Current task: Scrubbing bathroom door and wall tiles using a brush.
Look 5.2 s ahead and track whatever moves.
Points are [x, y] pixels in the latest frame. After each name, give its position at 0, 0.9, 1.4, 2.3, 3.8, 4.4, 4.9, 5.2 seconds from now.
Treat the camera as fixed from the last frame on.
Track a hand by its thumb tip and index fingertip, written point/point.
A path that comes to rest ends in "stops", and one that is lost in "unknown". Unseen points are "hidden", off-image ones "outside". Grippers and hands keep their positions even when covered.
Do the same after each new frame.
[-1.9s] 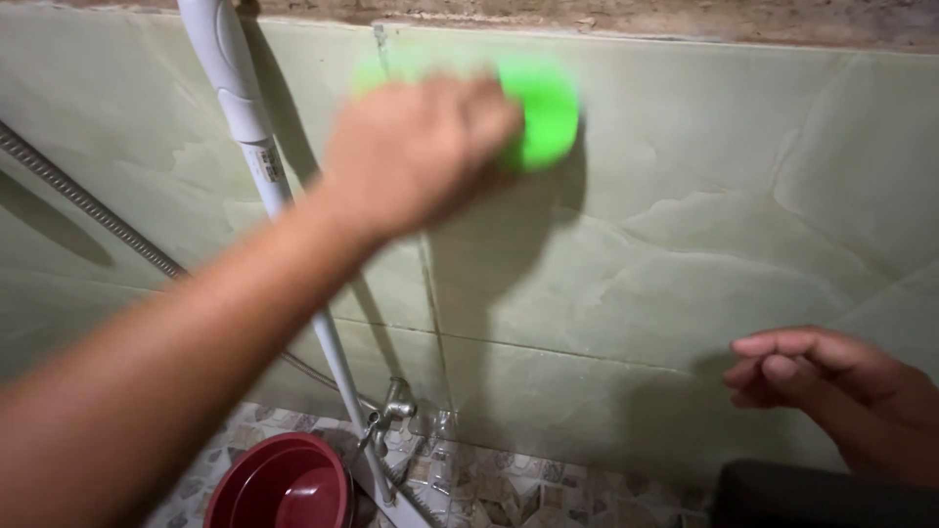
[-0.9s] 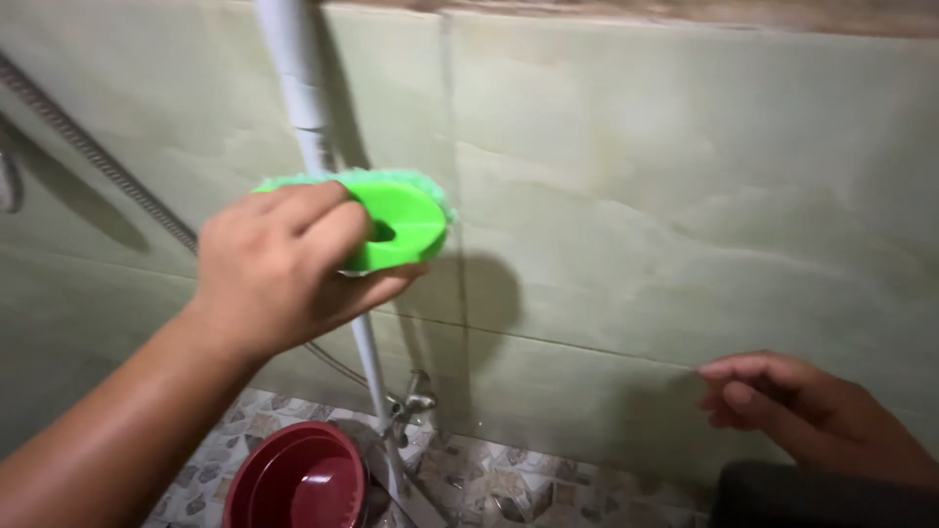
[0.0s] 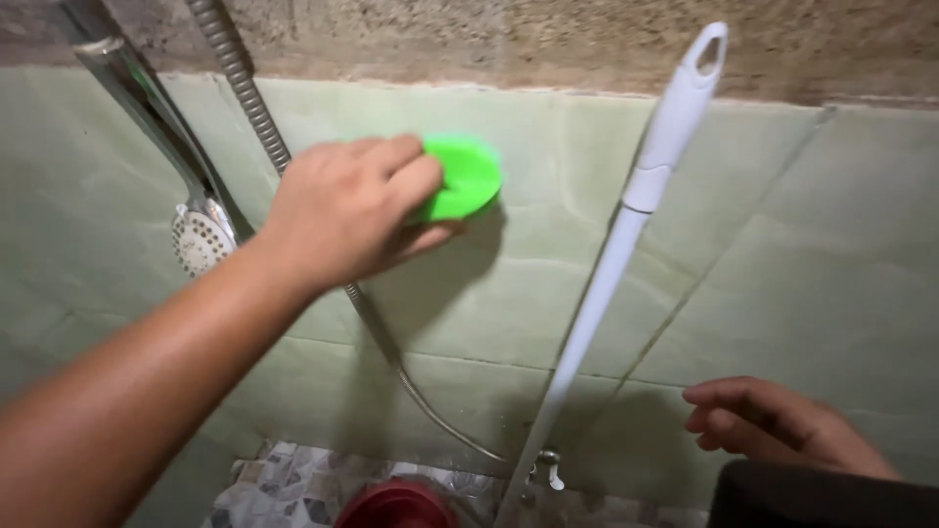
green scrub brush: [425, 176] [420, 87] [441, 259] [462, 178] [487, 172] [486, 271] [506, 241] [510, 262]
left hand: [455, 225]/[418, 182] [454, 158]/[420, 104] [454, 292]/[463, 277] [482, 219]/[484, 194] [525, 225]/[510, 192] [500, 304]/[506, 293] [532, 277]/[532, 267] [520, 290]/[530, 284]
right hand: [717, 412]/[707, 403] [702, 429]/[692, 423] [705, 450]/[695, 442] [715, 473]/[710, 463] [695, 476]/[690, 464] [756, 497]/[734, 469] [777, 473]/[751, 455] [802, 486]/[780, 468]

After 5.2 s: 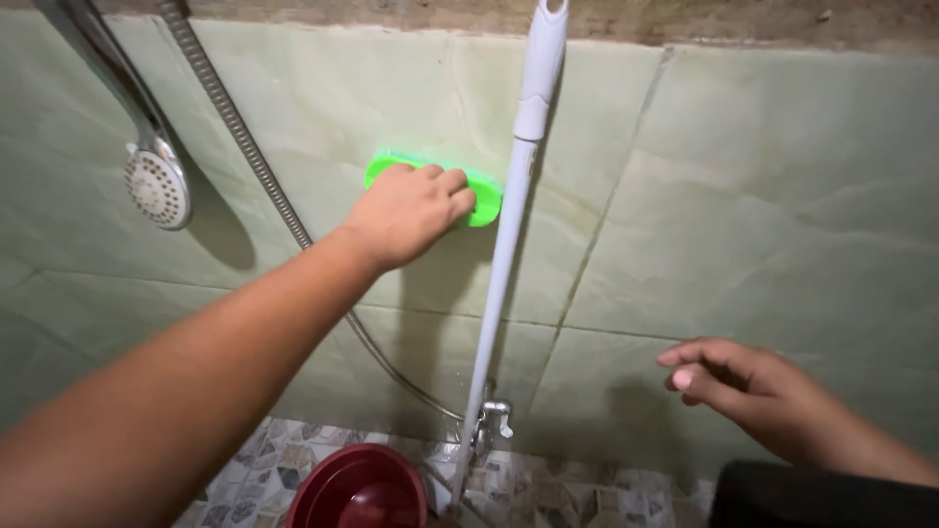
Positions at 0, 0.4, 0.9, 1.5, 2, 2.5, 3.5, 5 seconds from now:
green scrub brush: [434, 186] [424, 72] [402, 190] [373, 35] [347, 71] [384, 191] [341, 161] [254, 101]
left hand: [445, 212]/[454, 207] [453, 125]/[440, 91] [412, 217]/[419, 207] [418, 95]/[364, 27] [370, 111]/[394, 77] [393, 218]/[439, 199] [347, 190]/[396, 178] [257, 129]/[304, 122]
right hand: [676, 371]/[667, 365] [672, 346]/[660, 341] [627, 354]/[623, 350] [587, 335]/[584, 326] [569, 332]/[572, 322] [567, 351]/[571, 342] [594, 368]/[602, 367] [594, 372]/[603, 368]

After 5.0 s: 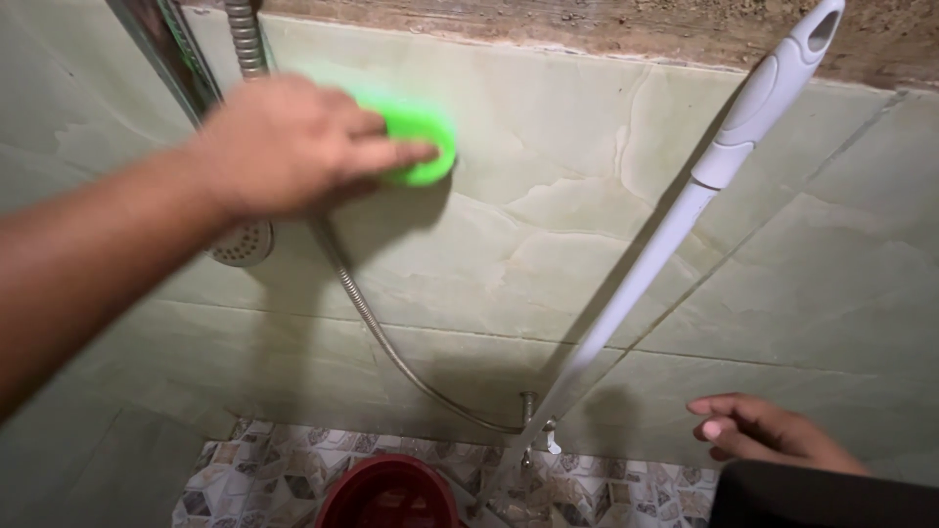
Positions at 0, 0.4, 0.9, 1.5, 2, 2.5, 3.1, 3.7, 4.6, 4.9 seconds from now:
green scrub brush: [374, 136] [400, 178] [438, 21] [439, 215] [510, 201] [571, 49] [548, 184] [543, 216] [534, 214] [556, 66]
left hand: [373, 168]/[432, 162] [407, 213]/[460, 197] [457, 81]/[486, 26] [439, 231]/[483, 220] [529, 240]/[536, 226] [573, 92]/[584, 53] [546, 206]/[549, 190] [538, 241]/[547, 225] [513, 259]/[517, 234] [542, 94]/[555, 66]
right hand: [708, 422]/[705, 411] [695, 418]/[693, 413] [701, 429]/[700, 419] [704, 349]/[690, 336] [542, 268]/[556, 196] [570, 144]/[617, 88] [559, 243]/[588, 215] [551, 266]/[578, 241] [547, 261]/[566, 237] [553, 148]/[598, 84]

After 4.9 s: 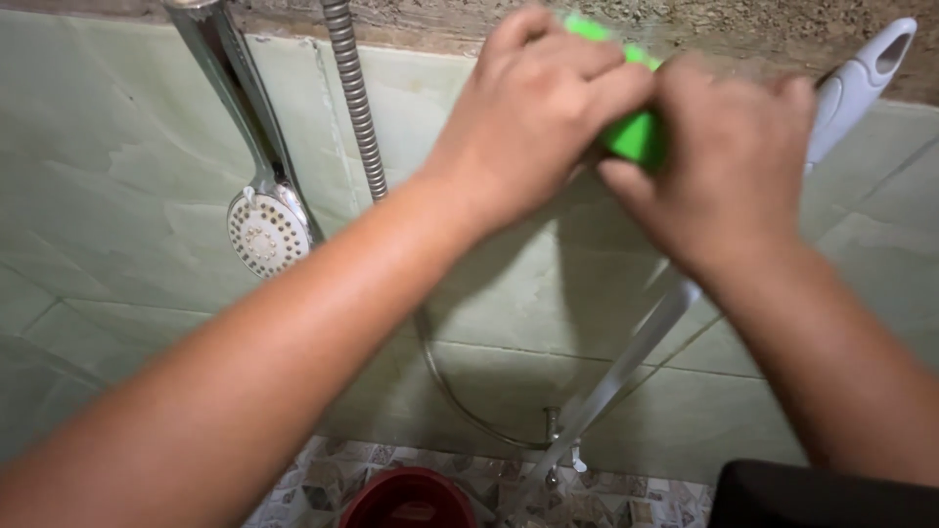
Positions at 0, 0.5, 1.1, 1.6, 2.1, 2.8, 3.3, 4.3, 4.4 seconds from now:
green scrub brush: [624, 88] [563, 280] [632, 114] [661, 110] [497, 175] [441, 105] [400, 152] [423, 151] [414, 123]
metal shower hose: [379, 194] [379, 194] [379, 194] [380, 241] [347, 236] [317, 231] [316, 235] [307, 239] [308, 240]
left hand: [613, 117]/[631, 90] [524, 308]/[555, 287] [403, 240]/[394, 218] [410, 177]/[340, 132] [343, 149]/[301, 118] [341, 155]/[279, 115] [326, 161]/[278, 121] [329, 179]/[277, 121] [328, 179]/[276, 120]
right hand: [609, 167]/[663, 105] [572, 314]/[572, 292] [593, 163]/[643, 169] [614, 165]/[649, 141] [481, 213]/[496, 205] [413, 152]/[434, 128] [382, 187]/[381, 177] [403, 192]/[409, 182] [383, 160]/[398, 143]

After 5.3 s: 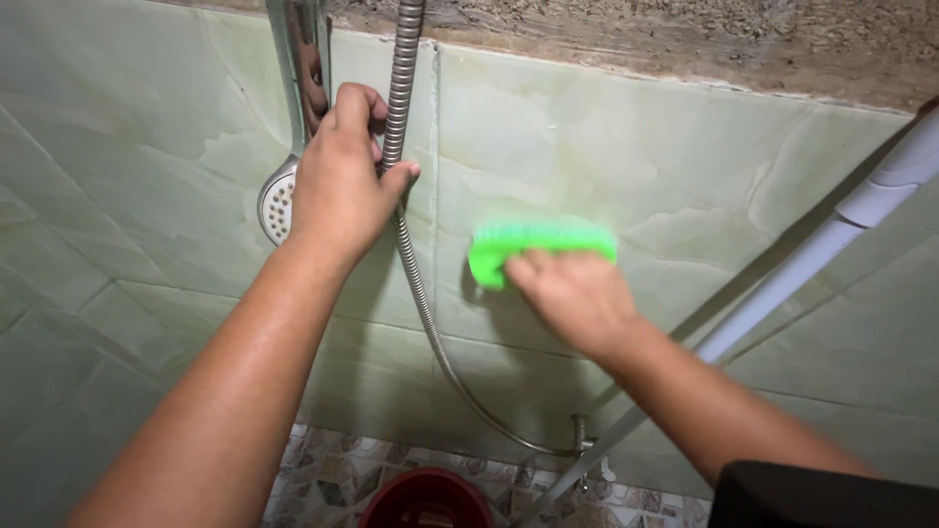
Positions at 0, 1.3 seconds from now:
metal shower hose: [402, 232] [418, 243]

